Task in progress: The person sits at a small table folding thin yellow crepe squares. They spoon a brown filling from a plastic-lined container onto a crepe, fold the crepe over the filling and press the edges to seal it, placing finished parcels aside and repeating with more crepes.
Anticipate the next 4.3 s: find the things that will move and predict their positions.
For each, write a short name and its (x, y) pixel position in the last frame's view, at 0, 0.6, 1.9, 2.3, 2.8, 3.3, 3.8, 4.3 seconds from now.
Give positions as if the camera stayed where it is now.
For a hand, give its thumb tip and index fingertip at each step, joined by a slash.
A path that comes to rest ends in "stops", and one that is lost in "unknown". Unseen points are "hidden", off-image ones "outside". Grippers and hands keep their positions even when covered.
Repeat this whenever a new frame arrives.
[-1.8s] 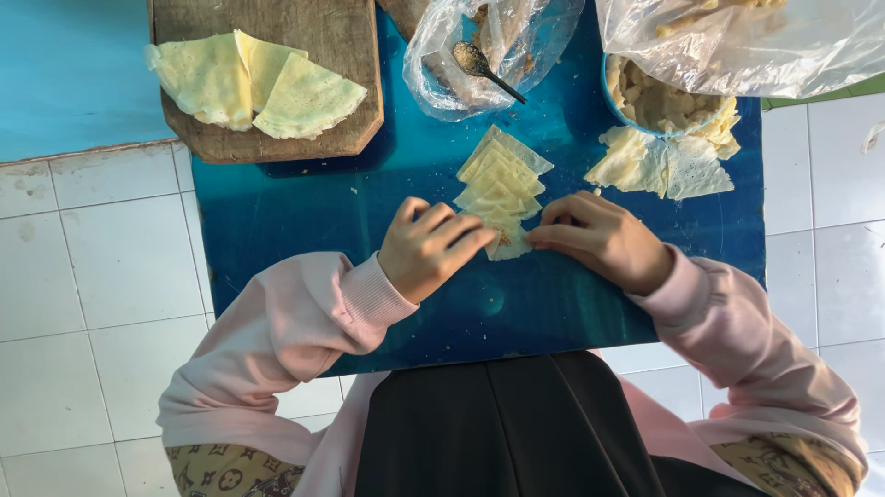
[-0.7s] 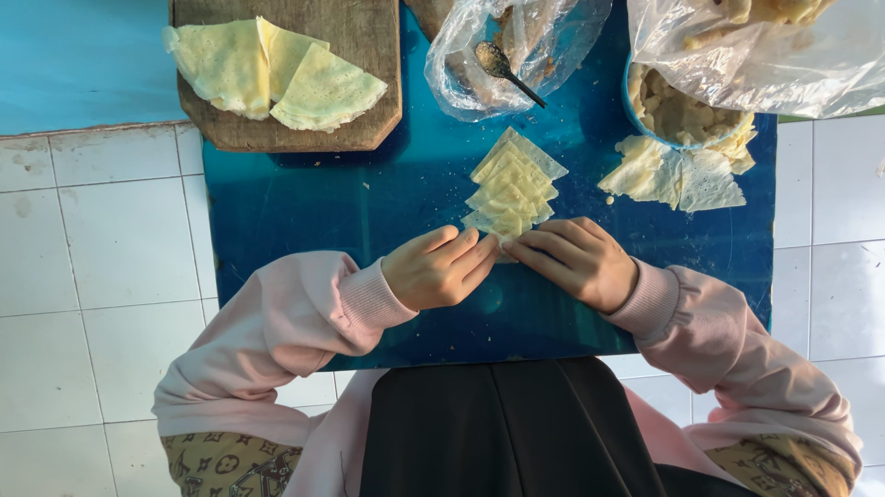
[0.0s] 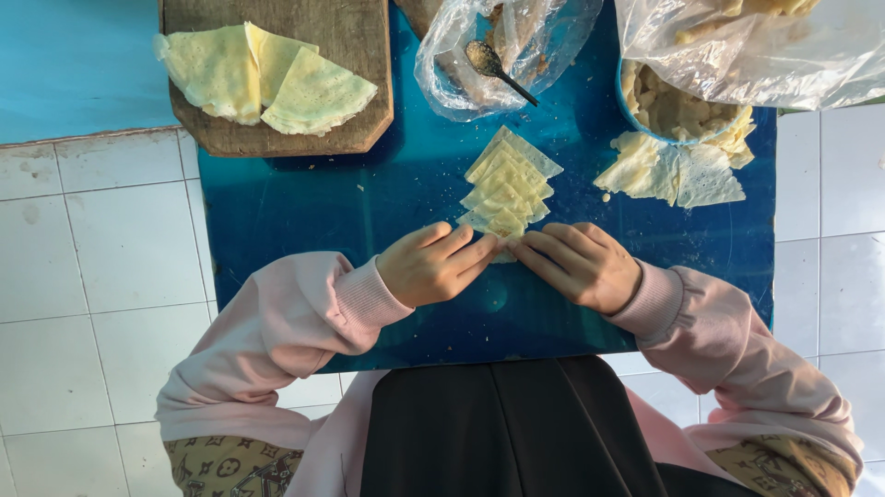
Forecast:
left hand: (480, 255)/(499, 241) (495, 275)/(497, 244) (483, 247)/(493, 240) (485, 249)/(493, 240) (479, 252)/(493, 241) (493, 245)/(491, 238) (493, 233)/(480, 230) (496, 239)/(494, 228)
right hand: (547, 258)/(516, 238) (543, 260)/(522, 250) (519, 254)/(519, 236) (521, 251)/(518, 238) (525, 259)/(516, 247) (525, 252)/(522, 241) (525, 237)/(520, 226) (521, 242)/(517, 227)

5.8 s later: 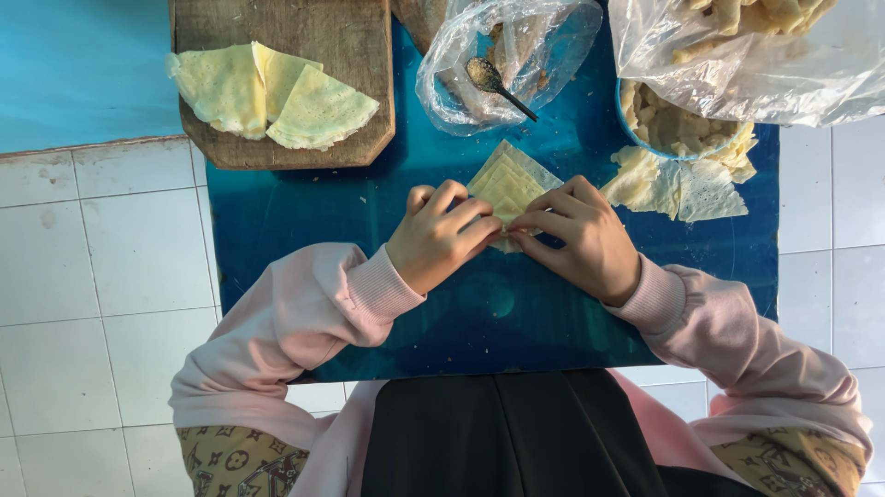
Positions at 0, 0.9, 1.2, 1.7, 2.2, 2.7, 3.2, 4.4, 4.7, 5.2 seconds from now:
small dark spoon: (496, 86) (496, 86) (496, 86) (496, 86) (496, 86) (496, 86) (496, 86) (510, 58) (505, 42) (503, 54)
thin yellow crepe: (505, 229) (502, 219) (509, 210) (554, 195) outside hidden hidden hidden hidden hidden
left hand: (494, 238)/(495, 227) (494, 235)/(496, 213) (483, 255)/(486, 226) (478, 243)/(485, 230) (494, 236)/(498, 220) (477, 241)/(492, 225) (467, 238)/(486, 224) (459, 244)/(468, 239) stops
right hand: (516, 241)/(516, 228) (523, 233)/(512, 218) (527, 220)/(522, 204) (558, 205)/(571, 187) outside (756, 95)/(777, 53) (519, 133)/(549, 72) (527, 51)/(513, 39) (546, 67)/(520, 28) (525, 45)/(509, 37)

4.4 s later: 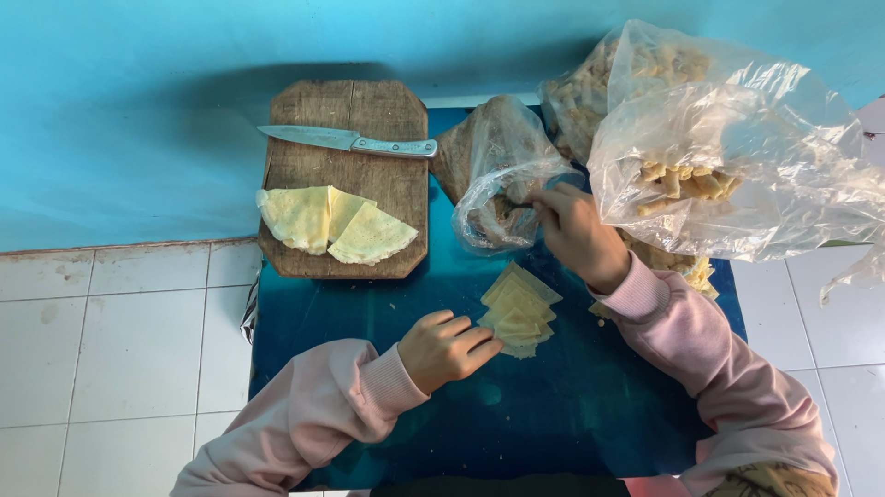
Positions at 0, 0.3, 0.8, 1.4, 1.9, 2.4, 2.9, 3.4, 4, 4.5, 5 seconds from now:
small dark spoon: (519, 204) (516, 194) (514, 201) (541, 232) (541, 332) (531, 334) (530, 333) (535, 322) (515, 215) (505, 213) (505, 213)
left hand: (483, 346)/(491, 341) (483, 346)/(491, 340) (481, 348)/(491, 341) (488, 345)/(487, 345) (501, 353)/(494, 347) (500, 352)/(493, 346) (500, 352)/(494, 346) (497, 353)/(503, 342) (491, 348)/(510, 340) (500, 346)/(527, 335) (498, 355)/(507, 347)
right hand: (536, 204)/(526, 197) (550, 216)/(532, 191) (534, 201)/(522, 195) (572, 248)/(562, 239) (575, 344)/(563, 335) (567, 349)/(550, 339) (569, 348)/(549, 338) (566, 331)/(552, 322) (528, 232)/(530, 216) (553, 363)/(549, 346) (547, 361)/(539, 348)

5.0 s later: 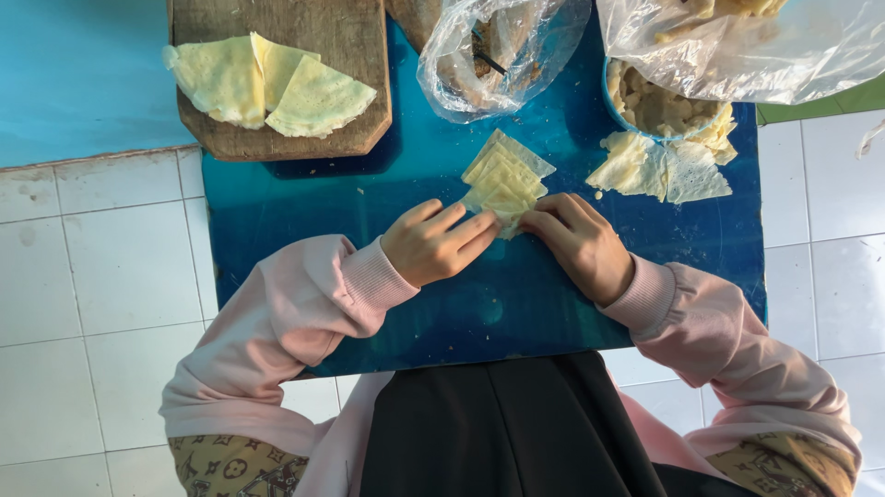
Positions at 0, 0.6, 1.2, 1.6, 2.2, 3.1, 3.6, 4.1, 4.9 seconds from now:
left hand: (478, 232)/(488, 222) (470, 235)/(489, 220) (472, 234)/(491, 220) (470, 230)/(482, 220) (489, 224)/(479, 220) (483, 224)/(484, 216) (482, 221)/(484, 214) (487, 213)/(480, 208) (491, 213)/(484, 205)
right hand: (534, 235)/(525, 220) (526, 225)/(518, 212) (522, 231)/(505, 212) (517, 240)/(502, 219) (514, 231)/(506, 218) (520, 228)/(504, 211) (505, 238)/(503, 213) (505, 210)/(508, 198) (506, 219)/(505, 204)

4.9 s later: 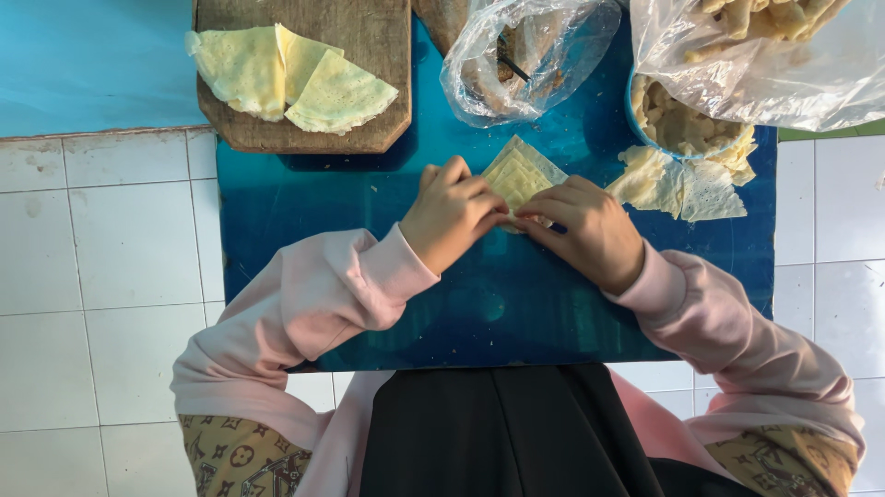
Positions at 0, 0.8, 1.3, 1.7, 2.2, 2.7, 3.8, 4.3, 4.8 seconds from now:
thin yellow crepe: (512, 218) (518, 210) (518, 210) (521, 205) (527, 200) (522, 197) (530, 186) (549, 171) (857, 11)
left hand: (507, 222)/(500, 213) (512, 227)/(502, 212) (514, 216)/(507, 206) (512, 219)/(511, 201) (513, 209)/(509, 198) (517, 208)/(511, 193) (499, 223)/(497, 188) (492, 207)/(493, 193) (492, 210)/(497, 191)
right hand: (522, 229)/(522, 214) (528, 215)/(527, 206) (528, 221)/(526, 208) (534, 211)/(531, 200) (534, 217)/(535, 194) (534, 208)/(533, 193) (538, 200)/(537, 180) (546, 176)/(557, 161) (861, 35)/outside

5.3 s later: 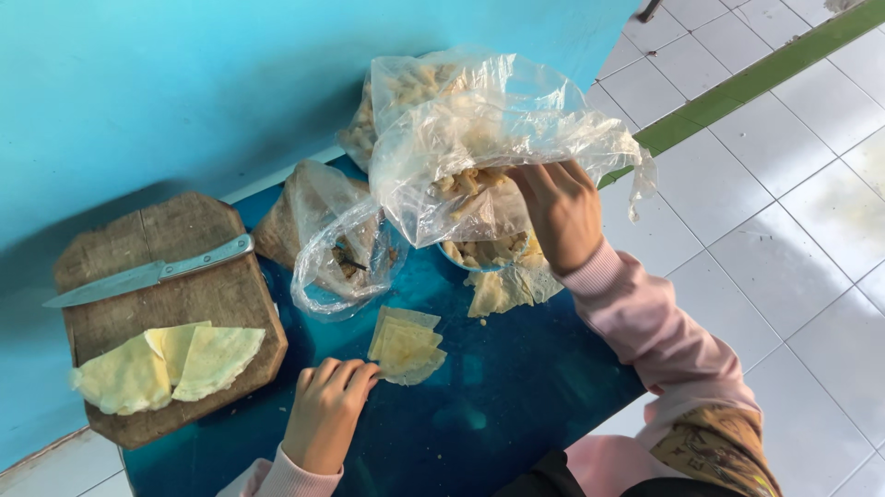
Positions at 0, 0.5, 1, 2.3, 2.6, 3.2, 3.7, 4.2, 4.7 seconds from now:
small dark spoon: (353, 262) (353, 262) (352, 264) (365, 248) (365, 247) (373, 251) (435, 336) (423, 348) (431, 348)
left hand: (377, 385)/(373, 369) (360, 388)/(364, 371) (352, 397)/(363, 377) (352, 398)/(360, 390) (362, 395)/(360, 390) (369, 400)/(362, 398) (376, 394)/(363, 393) stops
right hand: (503, 176)/(518, 169) (430, 295)/(427, 273) (335, 291)/(334, 274) (352, 261)/(343, 256) (352, 260)/(343, 254) (377, 274)/(365, 266) (447, 360)/(430, 352) (453, 374)/(417, 367) (466, 375)/(427, 369)

